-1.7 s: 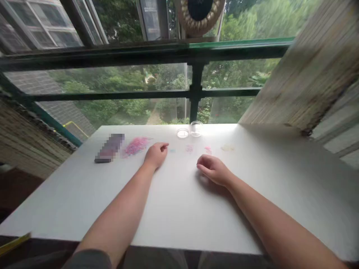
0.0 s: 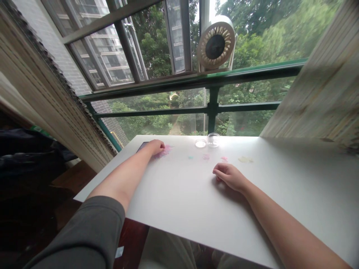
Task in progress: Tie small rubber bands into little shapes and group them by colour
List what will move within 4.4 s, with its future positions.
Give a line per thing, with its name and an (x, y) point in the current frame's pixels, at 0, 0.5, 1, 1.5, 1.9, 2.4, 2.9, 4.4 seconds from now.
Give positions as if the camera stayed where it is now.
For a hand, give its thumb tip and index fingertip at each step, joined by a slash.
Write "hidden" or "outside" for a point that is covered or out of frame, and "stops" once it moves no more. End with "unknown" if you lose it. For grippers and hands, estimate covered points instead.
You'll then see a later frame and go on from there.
left hand: (163, 151)/(164, 150) (158, 145)/(160, 143) (157, 148)/(158, 147) (158, 149)/(157, 148) (162, 149)/(160, 150) (162, 147)/(160, 148) (164, 155)/(163, 155) (174, 152)/(173, 154)

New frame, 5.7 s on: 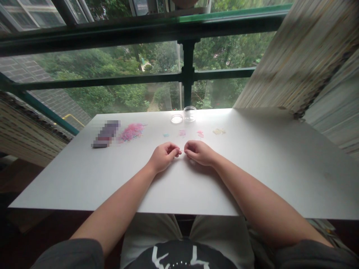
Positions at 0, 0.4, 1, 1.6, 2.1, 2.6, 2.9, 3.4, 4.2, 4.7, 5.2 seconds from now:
small pale purple rubber band: hidden hidden hidden hidden hidden hidden hidden hidden (163, 129) (188, 146) (186, 147)
left hand: (180, 150)/(179, 151) (177, 147)/(176, 149) (131, 138)/(133, 134) (166, 143)/(167, 142) (168, 141)/(171, 141) (189, 150)/(189, 151) (153, 136)/(153, 137) (127, 130)/(128, 132) (164, 130)/(164, 127) (186, 147)/(186, 145) (185, 149)/(186, 150)
right hand: (187, 153)/(186, 154) (189, 153)/(188, 154) (188, 152)/(188, 153) (187, 150)/(188, 152) (191, 146)/(190, 147) (195, 140)/(196, 142) (193, 142)/(194, 144) (191, 145)/(192, 146) (191, 145)/(192, 147) (189, 144)/(191, 146) (188, 147)/(188, 148)

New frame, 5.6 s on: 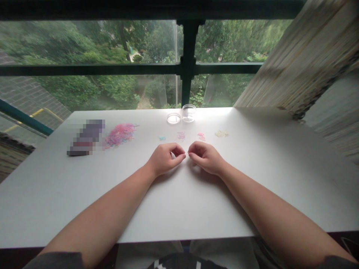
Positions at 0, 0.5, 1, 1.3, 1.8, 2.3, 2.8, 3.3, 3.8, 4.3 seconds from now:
small pale purple rubber band: (187, 155) (187, 157) (186, 156) (187, 155) (186, 154) (186, 146) (186, 158) (190, 152) (189, 155) (188, 154)
left hand: (185, 157)/(184, 156) (185, 159)/(185, 159) (183, 158)/(183, 158) (182, 157)/(183, 158) (180, 155)/(179, 157) (171, 146)/(168, 148) (182, 159)/(180, 160) (187, 161)/(187, 154) (187, 157)/(188, 156) (185, 154)/(186, 154)
right hand: (191, 156)/(191, 156) (188, 158)/(190, 159) (190, 158)/(191, 159) (191, 157)/(191, 158) (194, 156)/(192, 158) (202, 146)/(204, 148) (190, 159)/(192, 160) (190, 154)/(192, 154) (190, 155)/(191, 157) (191, 155)/(192, 159)

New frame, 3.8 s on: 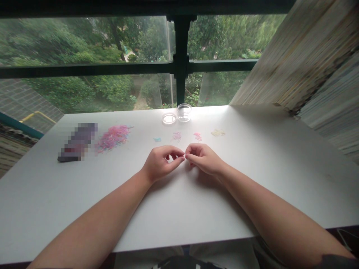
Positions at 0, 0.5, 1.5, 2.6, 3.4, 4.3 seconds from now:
small pale purple rubber band: (185, 156) (184, 155) (183, 156) (173, 136) hidden hidden
left hand: (183, 159)/(184, 157) (181, 155)/(182, 155) (181, 157)/(181, 157) (172, 135)/(173, 135) (151, 129)/(153, 129) (107, 152)/(106, 146)
right hand: (186, 157)/(187, 159) (187, 156)/(188, 160) (185, 159)/(187, 160) (186, 162)/(185, 162) (186, 161)/(185, 162) (184, 164)/(189, 167)

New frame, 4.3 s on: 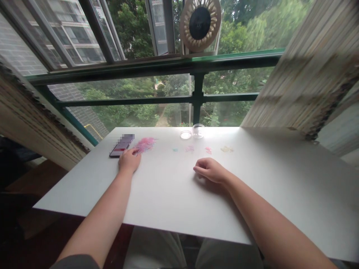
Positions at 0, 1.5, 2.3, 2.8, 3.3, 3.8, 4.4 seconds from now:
left hand: (140, 154)/(139, 150) (189, 148)/(189, 148) (180, 139)/(182, 138) (143, 151)/(142, 147) (139, 150)/(139, 145) (146, 141)/(147, 139) (147, 142)/(148, 142)

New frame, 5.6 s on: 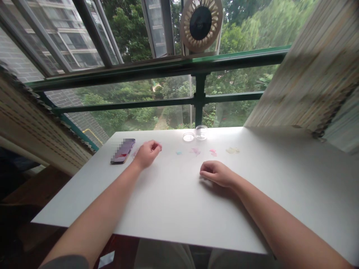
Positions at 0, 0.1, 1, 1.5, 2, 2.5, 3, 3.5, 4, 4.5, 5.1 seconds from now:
small pink-purple rubber band: (161, 148) (168, 151) (200, 169) (200, 168) (199, 166) (200, 166) (200, 167) (199, 167) (192, 157) (194, 159) (198, 165)
left hand: (161, 147)/(160, 149) (168, 150)/(167, 153) (200, 169)/(198, 174) (200, 169)/(198, 174) (197, 166)/(195, 170) (198, 169)/(198, 168) (198, 168)/(197, 168) (195, 166)/(196, 166) (191, 158)/(190, 157) (192, 161)/(192, 158) (196, 167)/(195, 165)
right hand: (202, 174)/(203, 177) (201, 174)/(203, 176) (203, 170)/(203, 170) (201, 169)/(202, 170) (202, 167)/(203, 168) (202, 168)/(203, 169) (201, 170)/(203, 169) (204, 169)/(204, 170) (199, 155)/(197, 155) (205, 158)/(202, 158) (201, 165)/(201, 164)

